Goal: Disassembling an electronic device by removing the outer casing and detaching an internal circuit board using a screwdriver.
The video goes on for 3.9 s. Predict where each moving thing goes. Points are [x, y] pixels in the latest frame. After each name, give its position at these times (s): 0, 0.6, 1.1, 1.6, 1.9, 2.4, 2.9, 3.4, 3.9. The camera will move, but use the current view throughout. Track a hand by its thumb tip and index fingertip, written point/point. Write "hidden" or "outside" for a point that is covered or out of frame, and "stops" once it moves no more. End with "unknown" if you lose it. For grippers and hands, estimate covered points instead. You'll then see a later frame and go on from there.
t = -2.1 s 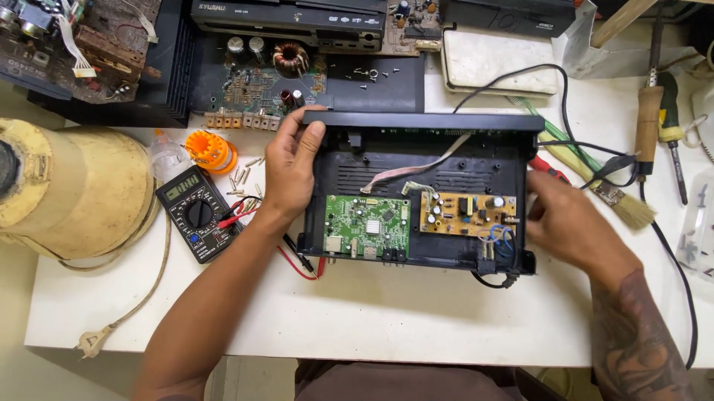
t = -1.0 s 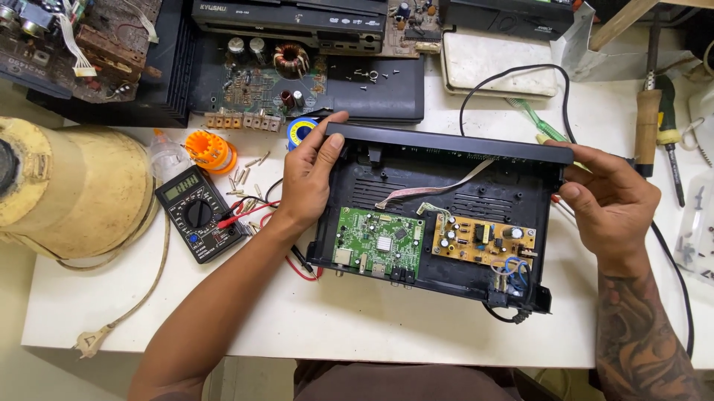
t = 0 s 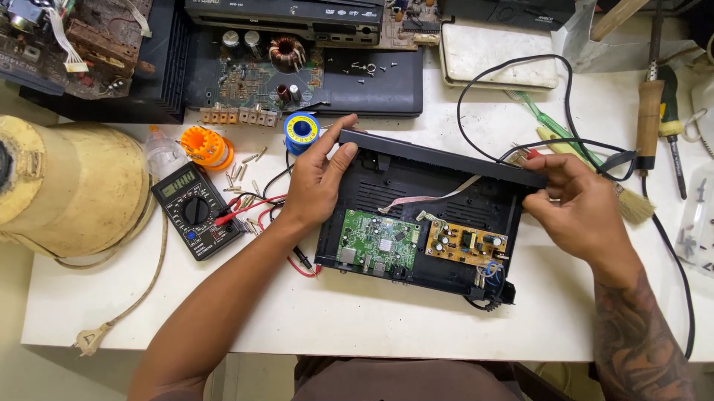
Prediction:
black front panel with green circuit board: [443, 158] [451, 155] [451, 160] [455, 162] [449, 149] [460, 121] [443, 164] [387, 152] [386, 155]
left hand: [351, 146]/[353, 115] [363, 162]/[351, 105] [370, 169]/[349, 113] [362, 162]/[353, 115] [354, 158]/[353, 127] [363, 162]/[367, 134] [377, 190]/[343, 96] [356, 171]/[349, 128] [360, 175]/[352, 134]
right hand: [526, 198]/[525, 168] [550, 182]/[542, 156] [514, 181]/[517, 140] [511, 186]/[506, 164] [500, 174]/[488, 150] [519, 136]/[503, 137] [513, 160]/[483, 178] [541, 87]/[510, 99] [547, 166]/[540, 158]

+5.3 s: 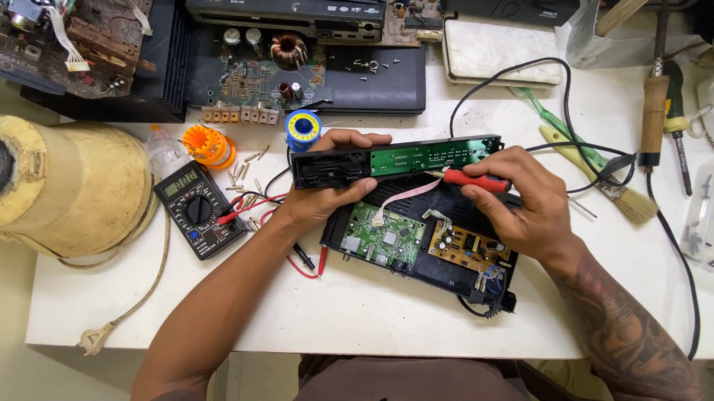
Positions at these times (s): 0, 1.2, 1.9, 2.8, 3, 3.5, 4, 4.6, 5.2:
red-handled screwdriver: [466, 178] [460, 180] [457, 182] [454, 179] [455, 178] [456, 170] [455, 169] [459, 165] [451, 167]
right hand: [468, 184]/[471, 164] [459, 188]/[462, 169] [455, 193]/[457, 173] [446, 184]/[452, 167] [449, 180]/[455, 164] [448, 166]/[453, 153] [446, 172]/[446, 159] [451, 168]/[456, 154] [444, 171]/[441, 159]

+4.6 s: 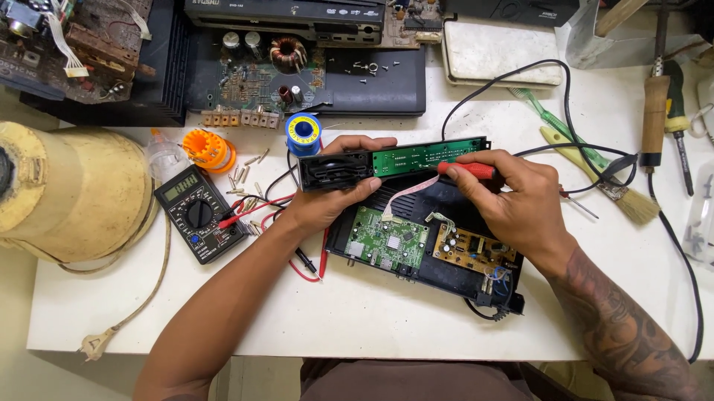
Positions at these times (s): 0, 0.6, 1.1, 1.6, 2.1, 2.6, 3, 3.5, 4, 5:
red-handled screwdriver: [460, 169] [452, 170] [448, 164] [449, 164] [453, 165] [467, 143] [458, 145] [454, 148] stops
right hand: [452, 171]/[457, 158] [445, 174]/[441, 163] [439, 179]/[439, 150] [436, 196]/[441, 138] [439, 181]/[448, 141] [469, 143]/[499, 116] [458, 147]/[474, 123] [447, 148]/[466, 129] [446, 152]/[476, 135] [442, 154]/[472, 136]

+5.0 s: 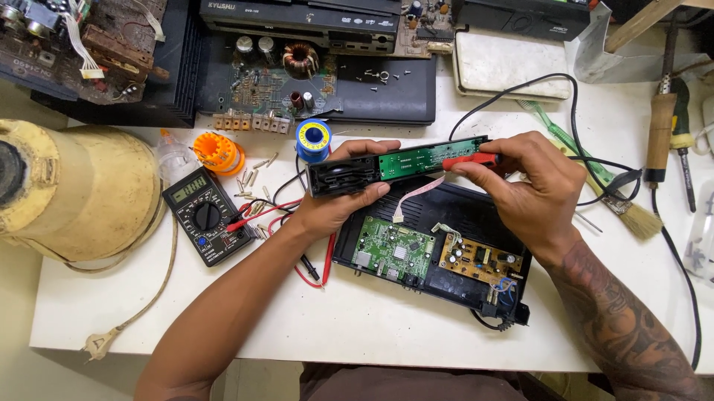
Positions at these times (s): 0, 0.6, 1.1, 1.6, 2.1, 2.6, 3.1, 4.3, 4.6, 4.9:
right hand: [453, 166]/[484, 149] [458, 176]/[459, 149] [465, 166]/[471, 146] [458, 167]/[466, 149] [458, 162]/[464, 152] [455, 163]/[468, 143] [463, 165]/[461, 133] [485, 167]/[465, 130] [468, 167]/[457, 138] [473, 183]/[444, 146]

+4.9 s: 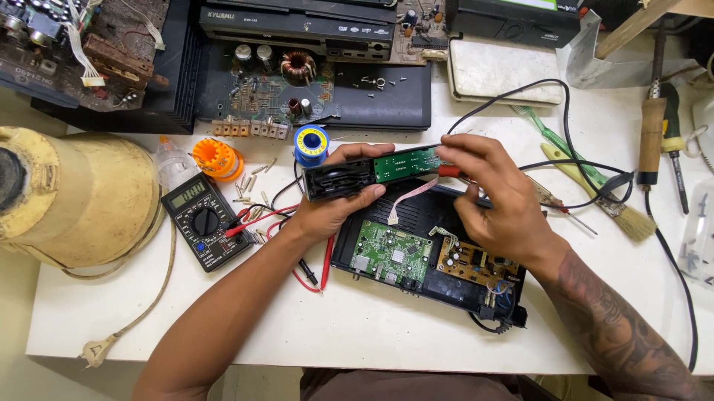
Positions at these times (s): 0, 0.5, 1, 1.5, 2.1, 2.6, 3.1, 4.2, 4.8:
red-handled screwdriver: [448, 170] [448, 174] [476, 159] [452, 184] [440, 193] [446, 178] [464, 181] stops
right hand: [468, 187]/[440, 150] [447, 175]/[442, 161] [450, 163]/[470, 169] [434, 180]/[435, 170] [429, 180]/[431, 177] [423, 179]/[429, 168] [456, 196]/[448, 167] [457, 179]/[451, 171] [450, 190]/[443, 175]

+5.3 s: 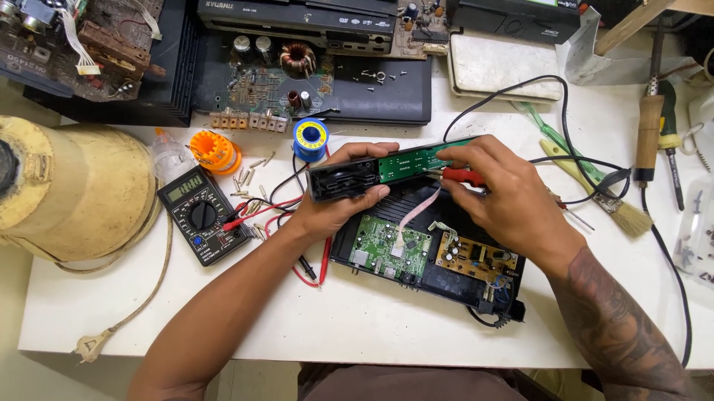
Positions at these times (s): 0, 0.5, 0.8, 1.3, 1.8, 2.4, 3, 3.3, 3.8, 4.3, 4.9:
red-handled screwdriver: [459, 175] [469, 164] [461, 174] [459, 172] [445, 177] [475, 156] [446, 173] [447, 139] [426, 126] [435, 107] [446, 158]
left hand: [392, 186]/[387, 148] [393, 189]/[388, 151] [393, 188]/[388, 152] [392, 191]/[388, 157] [394, 195]/[391, 163] [393, 188]/[384, 151] [384, 161]/[372, 136] [396, 172]/[375, 144] [382, 142]/[373, 145] [389, 193]/[384, 160] [390, 186]/[384, 145]
right hand: [446, 181]/[440, 154] [456, 174]/[456, 158] [439, 175]/[442, 165] [435, 174]/[437, 166] [428, 179]/[435, 175] [451, 159]/[449, 147] [433, 182]/[424, 163] [425, 160]/[424, 160] [403, 159]/[437, 158] [416, 137]/[423, 136] [433, 174]/[444, 149]

